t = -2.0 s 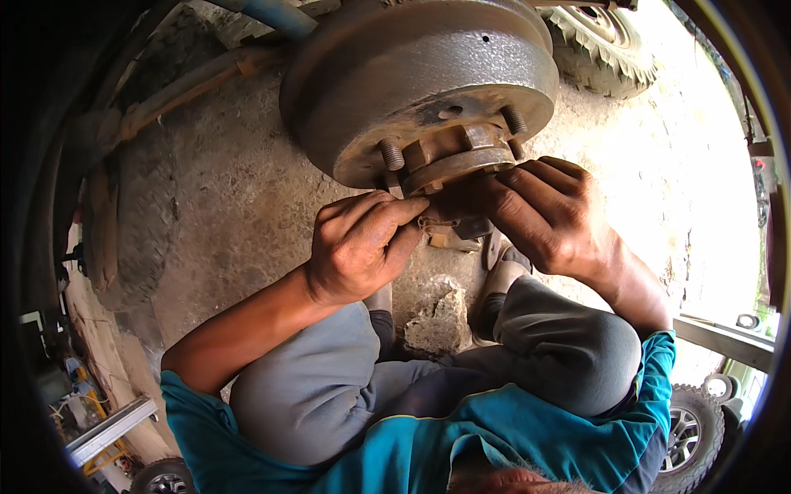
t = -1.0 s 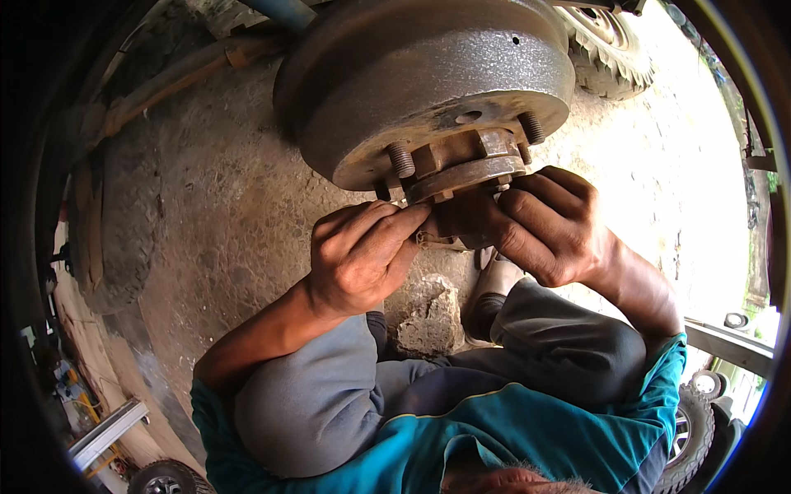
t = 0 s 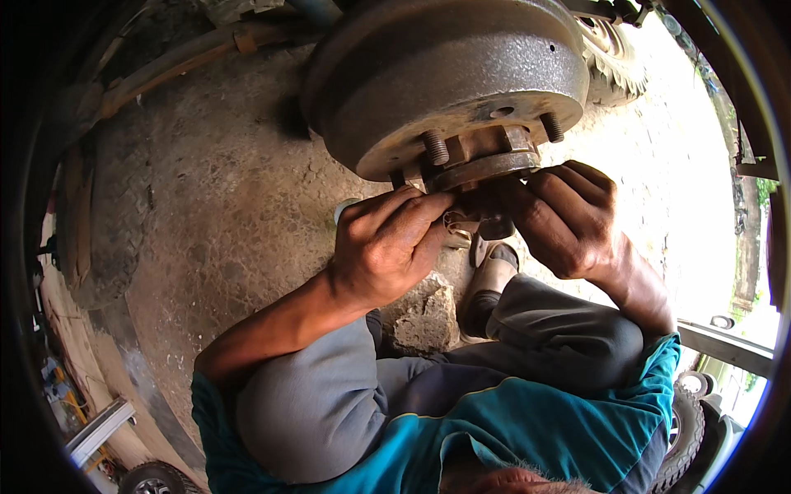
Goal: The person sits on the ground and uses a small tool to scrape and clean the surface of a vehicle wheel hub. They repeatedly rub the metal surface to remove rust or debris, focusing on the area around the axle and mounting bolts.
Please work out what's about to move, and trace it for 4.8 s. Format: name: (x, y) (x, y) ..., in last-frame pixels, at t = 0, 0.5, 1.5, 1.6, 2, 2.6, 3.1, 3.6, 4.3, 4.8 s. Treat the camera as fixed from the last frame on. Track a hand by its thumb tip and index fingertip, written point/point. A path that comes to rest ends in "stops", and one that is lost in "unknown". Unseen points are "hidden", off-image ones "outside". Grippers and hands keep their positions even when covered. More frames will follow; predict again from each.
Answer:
brown piece of sandpaper: (478, 203) (485, 201) (454, 205) (479, 199) (468, 199) (469, 201) (464, 203) (457, 204) (448, 206) (481, 197)
left hand: (422, 214)/(440, 198) (429, 214)/(438, 198) (422, 214)/(430, 203) (427, 214)/(438, 201) (421, 215)/(435, 196) (420, 213)/(438, 193) (415, 216)/(431, 197) (419, 215)/(427, 202) (413, 212)/(420, 203) (439, 214)/(450, 197)
right hand: (521, 221)/(505, 197) (521, 231)/(508, 208) (509, 230)/(493, 204) (518, 231)/(500, 204) (516, 230)/(505, 209) (512, 221)/(505, 190) (513, 227)/(502, 204) (507, 222)/(494, 196) (500, 225)/(482, 199) (527, 224)/(512, 185)

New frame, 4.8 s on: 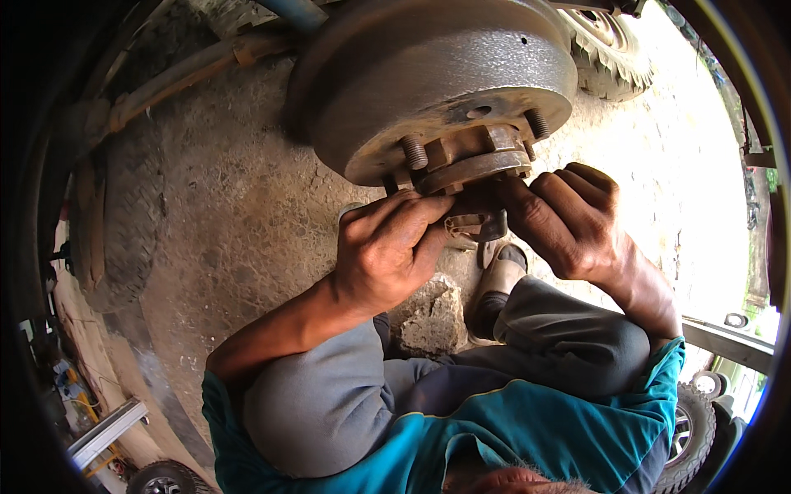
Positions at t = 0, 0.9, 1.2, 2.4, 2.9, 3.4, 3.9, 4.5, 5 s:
brown piece of sandpaper: (476, 199) (475, 197) (474, 198) (441, 209) (476, 197) (445, 208) (479, 197) (477, 196) (440, 208)
left hand: (435, 217)/(444, 200) (434, 216)/(442, 200) (432, 212)/(440, 199) (416, 216)/(420, 211) (436, 213)/(443, 198) (416, 219)/(426, 209) (441, 217)/(451, 200) (434, 217)/(443, 200) (418, 215)/(422, 209)
right hand: (524, 225)/(505, 186) (522, 222)/(504, 181) (519, 223)/(503, 190) (497, 237)/(469, 193) (522, 211)/(508, 177) (494, 227)/(481, 207) (531, 216)/(511, 182) (519, 215)/(506, 178) (499, 232)/(476, 196)

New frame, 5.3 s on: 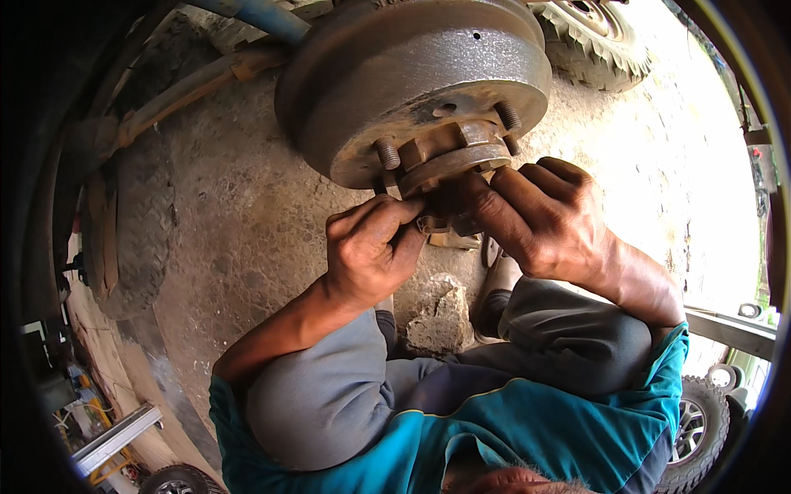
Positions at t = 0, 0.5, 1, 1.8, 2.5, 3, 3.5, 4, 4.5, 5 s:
brown piece of sandpaper: (445, 200) (463, 196) (465, 192) (457, 193) (462, 192) (427, 205) (426, 206) (434, 205) (447, 200) (459, 199)
left hand: (417, 213)/(421, 203) (419, 212)/(428, 197) (428, 212)/(436, 196) (417, 207)/(424, 200) (422, 209)/(431, 197) (405, 215)/(409, 207) (402, 214)/(408, 207) (406, 215)/(414, 206) (406, 212)/(416, 205) (412, 214)/(422, 203)
right hand: (495, 217)/(479, 191) (509, 214)/(496, 190) (516, 210)/(502, 180) (506, 209)/(491, 177) (511, 207)/(496, 178) (476, 221)/(461, 195) (478, 219)/(464, 195) (483, 218)/(467, 192) (489, 220)/(472, 191) (499, 216)/(487, 191)

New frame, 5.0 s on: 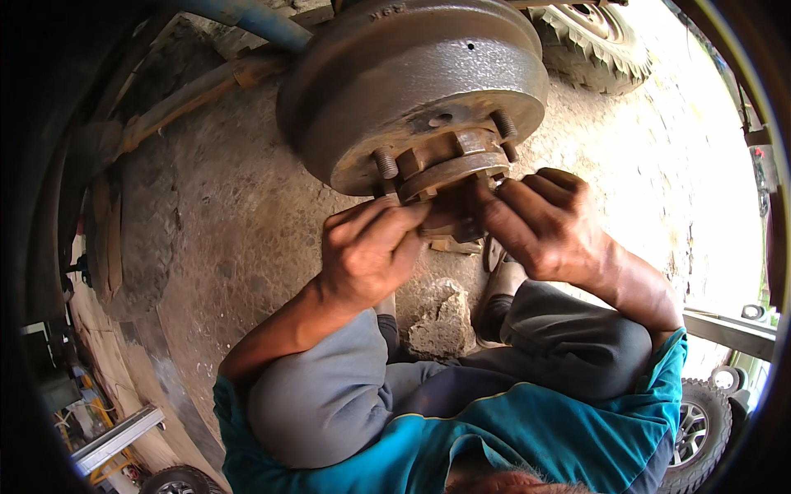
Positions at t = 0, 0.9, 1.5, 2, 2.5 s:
right hand: (492, 223)/(479, 198) (501, 221)/(483, 191) (506, 223)/(486, 191) (502, 221)/(485, 190) (508, 225)/(494, 197)

